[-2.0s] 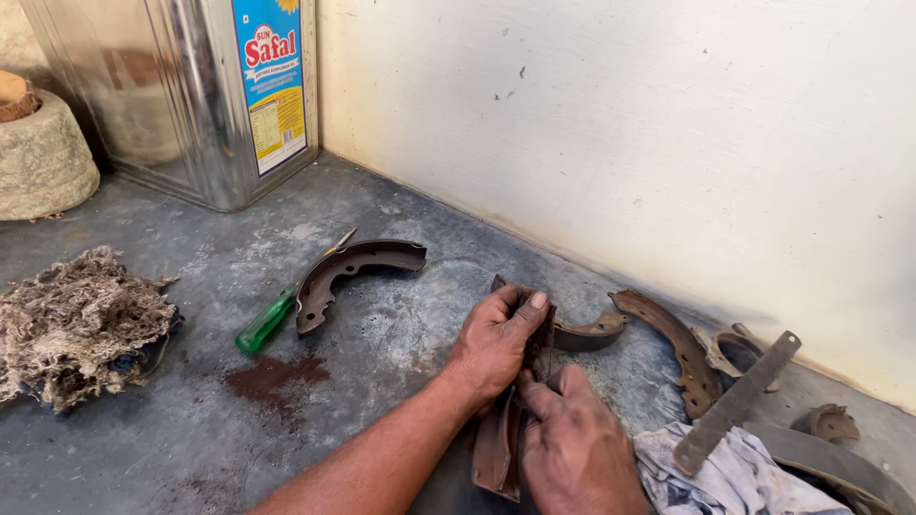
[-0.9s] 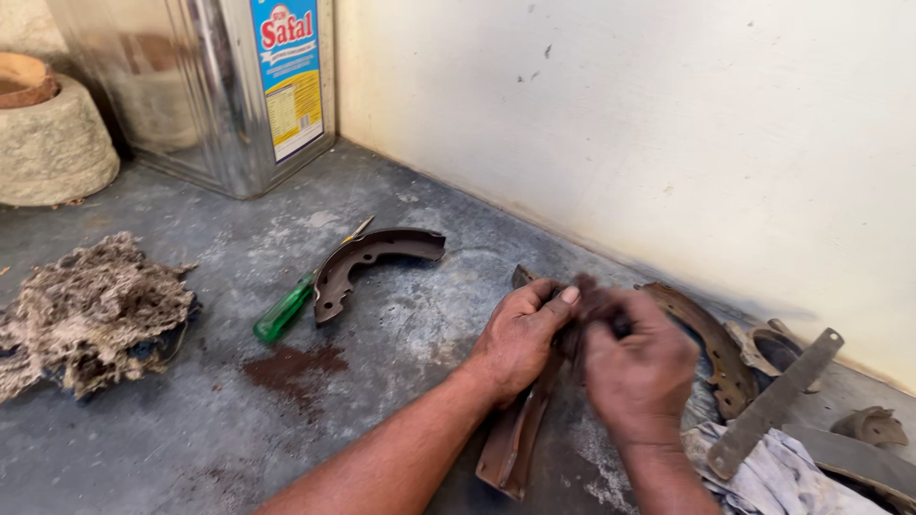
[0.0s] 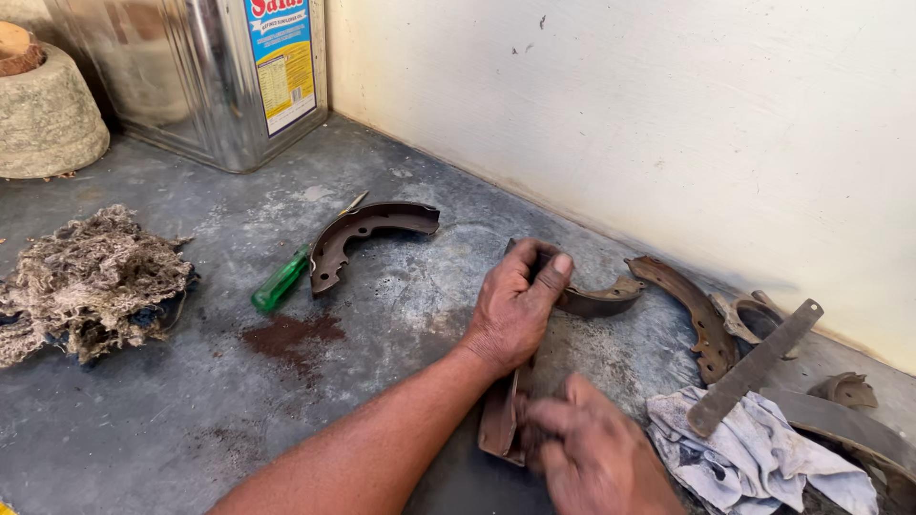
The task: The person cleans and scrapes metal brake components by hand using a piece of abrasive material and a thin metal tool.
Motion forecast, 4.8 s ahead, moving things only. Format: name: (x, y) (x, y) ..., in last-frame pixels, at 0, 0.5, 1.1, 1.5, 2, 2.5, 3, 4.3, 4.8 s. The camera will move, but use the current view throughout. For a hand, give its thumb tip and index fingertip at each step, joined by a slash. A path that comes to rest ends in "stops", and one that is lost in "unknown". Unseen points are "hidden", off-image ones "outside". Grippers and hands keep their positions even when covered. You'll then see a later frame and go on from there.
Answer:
rusty curved brake shoe: (512, 375) (509, 376) (518, 366) (517, 367) (515, 365) (518, 354) (526, 346) (533, 362) (529, 368)
dark brown fibrous scouring wad: (532, 436) (517, 475) (574, 292) (546, 346) (575, 453) (589, 442) (662, 420) (600, 391) (571, 306)
left hand: (568, 257)/(558, 268) (568, 263)/(563, 272) (562, 259)/(560, 275) (562, 253)/(560, 269) (563, 256)/(564, 269) (547, 242)/(555, 258) (514, 233)/(534, 253) (580, 265)/(586, 276) (558, 258)/(575, 271)
right hand: (561, 446)/(529, 411) (547, 458)/(520, 433) (571, 298)/(583, 273) (553, 379)/(540, 341) (599, 444)/(566, 413) (602, 390)/(592, 392) (710, 361)/(666, 379) (613, 364)/(617, 348) (565, 297)/(579, 274)

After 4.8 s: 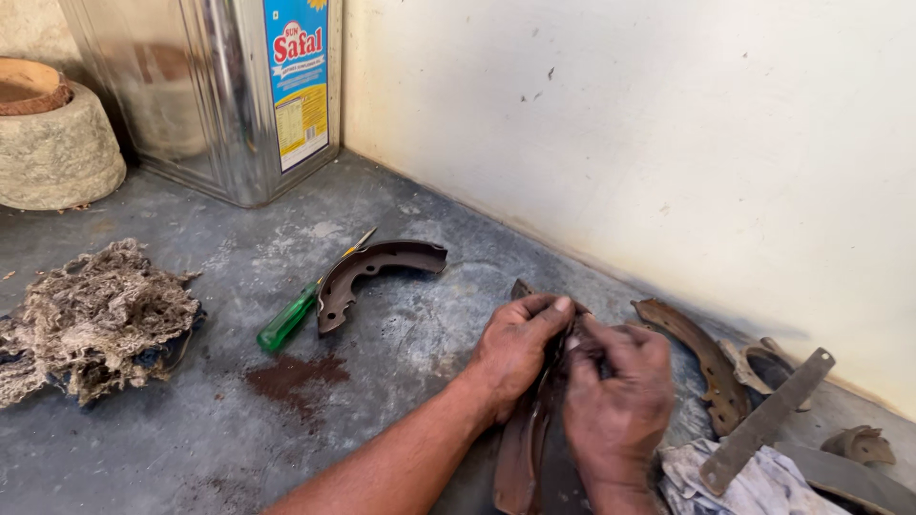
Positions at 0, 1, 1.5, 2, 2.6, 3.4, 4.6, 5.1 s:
rusty curved brake shoe: (535, 412) (532, 401) (543, 408) (548, 446) (567, 441) (563, 436) (543, 429) (534, 441)
dark brown fibrous scouring wad: (580, 351) (620, 496) (658, 448) (652, 449) (575, 465) (596, 351) hidden hidden
left hand: (566, 301)/(583, 314) (554, 280)/(564, 297) (520, 259)/(549, 310) (606, 408)/(588, 397) (615, 376)/(590, 348) (603, 348)/(589, 336) (590, 332)/(567, 325) (596, 338)/(575, 328)
right hand: (573, 341)/(588, 318) (631, 502)/(613, 473) (630, 451)/(657, 411) (650, 446)/(668, 407) (585, 476)/(590, 436) (595, 385)/(608, 340) (567, 429)/(567, 413) (559, 448)/(556, 437)

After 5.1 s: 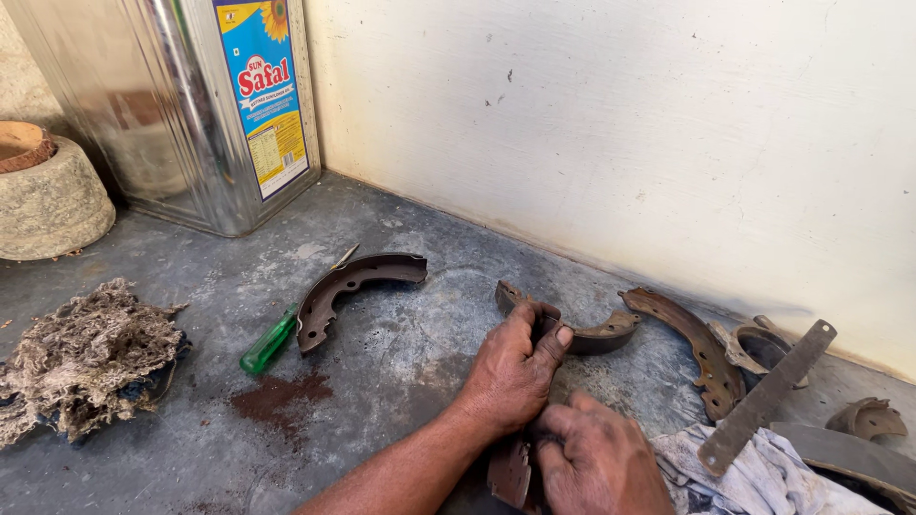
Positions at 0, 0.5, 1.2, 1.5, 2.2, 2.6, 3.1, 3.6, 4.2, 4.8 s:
rusty curved brake shoe: (518, 436) (524, 428) (523, 409) (523, 401) (526, 407) (528, 412) (531, 414) (526, 412) stops
dark brown fibrous scouring wad: hidden (562, 496) (524, 464) (654, 364) (673, 360) stops
flat metal hacksaw blade: (767, 396) (767, 396) (767, 396) (767, 396) (755, 389) (744, 383) (857, 339) (744, 338) (723, 305) (668, 304)
left hand: (569, 329)/(552, 322) (569, 326)/(559, 317) (554, 315)/(546, 299) (549, 310)/(544, 299) (551, 312)/(551, 304) (554, 314)/(554, 310) (564, 315)/(557, 304) (572, 315)/(562, 289) (569, 312)/(561, 283) (569, 319)/(551, 291)
right hand: (543, 441)/(542, 431) (586, 470)/(560, 469) (539, 460)/(529, 443) (650, 386)/(645, 351) (698, 414)/(781, 385) (721, 431)/(789, 393) (848, 380)/(848, 349) (632, 401)/(626, 392) (574, 403)/(575, 409) (549, 408)/(557, 403)

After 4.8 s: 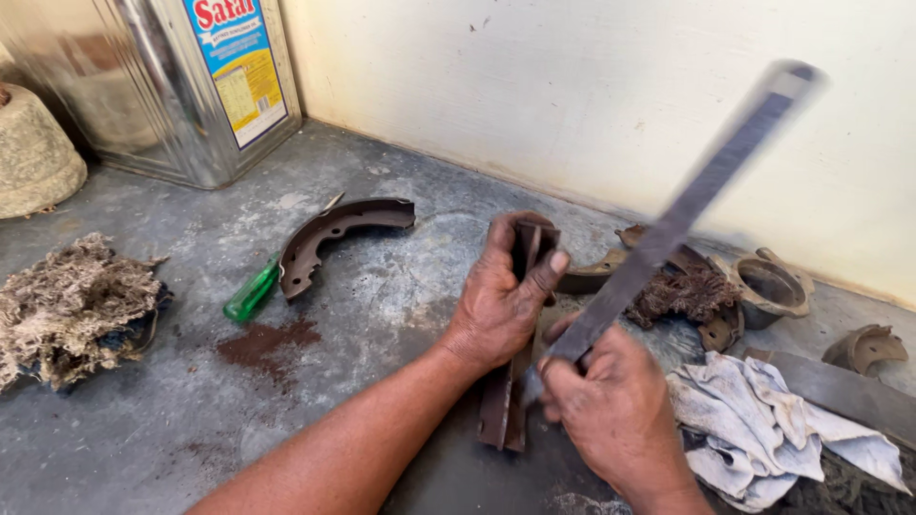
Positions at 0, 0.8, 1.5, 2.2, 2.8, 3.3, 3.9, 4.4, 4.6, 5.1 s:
rusty curved brake shoe: (515, 355) (507, 343) (508, 346) (494, 331) (490, 341) (490, 342) (498, 339) (497, 336) (492, 339) (488, 341)
flat metal hacksaw blade: (673, 229) (712, 227) (663, 241) (647, 251) (658, 207) (654, 202) (611, 198) (673, 229) (689, 279) (576, 445)
left hand: (565, 258)/(546, 231) (538, 241)/(519, 225) (544, 244)/(522, 227) (516, 225)/(495, 209) (519, 231)/(497, 211) (518, 228)/(500, 210) (523, 227)/(496, 201) (519, 224)/(493, 203) (516, 230)/(491, 208) (510, 233)/(488, 207)
right hand: (544, 353)/(553, 348) (538, 354)/(550, 336) (539, 358)/(548, 346) (536, 375)/(541, 355) (540, 378)/(548, 360) (544, 375)/(550, 364) (540, 375)/(548, 354) (551, 356)/(558, 351) (546, 349)/(555, 336) (553, 423)/(557, 410)

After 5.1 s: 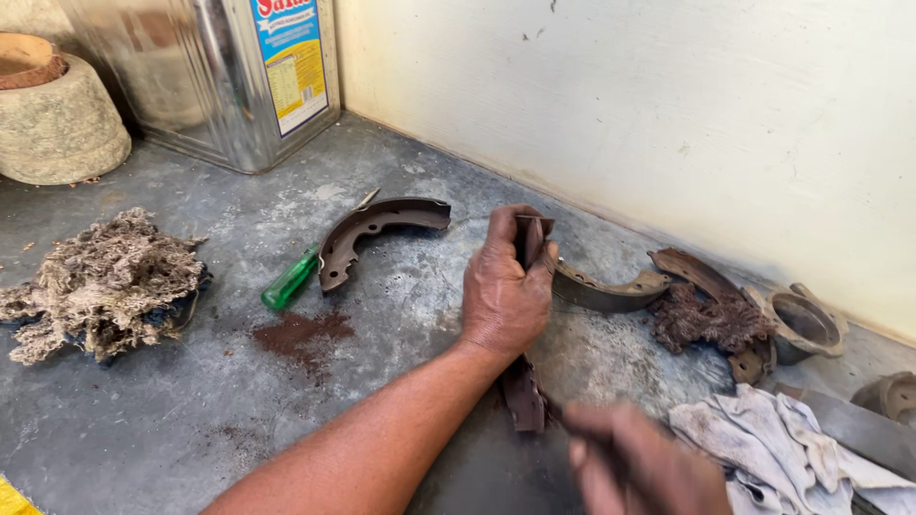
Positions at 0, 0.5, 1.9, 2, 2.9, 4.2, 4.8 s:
flat metal hacksaw blade: (615, 461) (610, 470) (553, 430) (550, 427) (612, 466) (608, 475) (608, 485)
left hand: (552, 245)/(532, 218) (549, 244)/(529, 216) (553, 249)/(533, 217) (555, 247)/(535, 216) (560, 249)/(540, 222) (528, 219)/(514, 228) (535, 221)/(526, 234)
right hand: (581, 437)/(585, 424) (593, 462)/(600, 442) (570, 480)/(564, 443) (571, 473)/(562, 440) (588, 450)/(588, 435) (566, 449)/(565, 421) (571, 456)/(565, 429)

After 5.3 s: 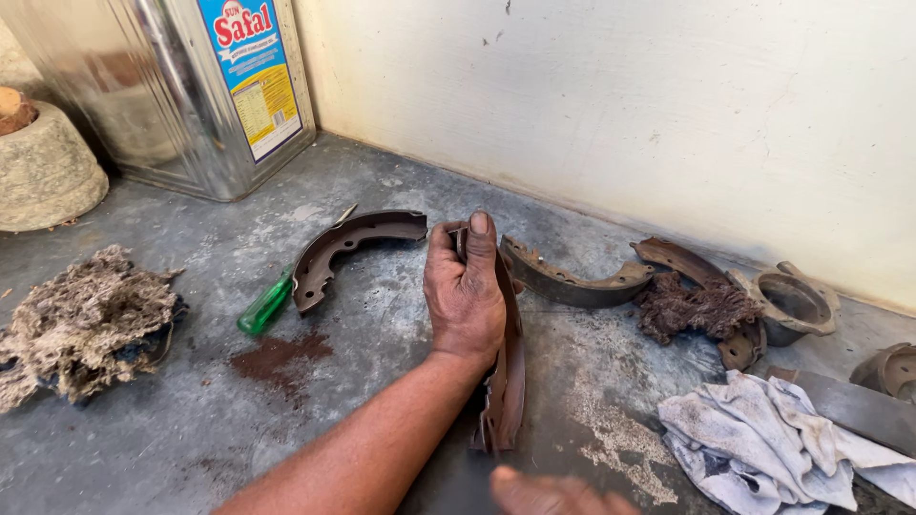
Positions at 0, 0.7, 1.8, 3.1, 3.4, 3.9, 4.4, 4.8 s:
rusty curved brake shoe: (508, 346) (506, 352) (503, 357) (495, 357) (493, 360) (506, 350) (509, 355) (505, 362)
flat metal hacksaw blade: (560, 475) (522, 463) (567, 474) (646, 487) (625, 486) (666, 479) (619, 477) (622, 480)
left hand: (482, 222)/(485, 240) (501, 222)/(492, 236) (511, 221)/(493, 234) (496, 228)/(481, 241) (484, 232)/(480, 247) (494, 217)/(489, 235) (509, 222)/(498, 234) (506, 230)/(495, 246)
right hand: (507, 508)/(510, 470) (542, 477)/(547, 482) (585, 467)/(568, 455) (567, 437)/(554, 431) (566, 438)/(556, 436) (593, 440)/(581, 429) (575, 436)/(562, 434) (582, 441)/(572, 437)

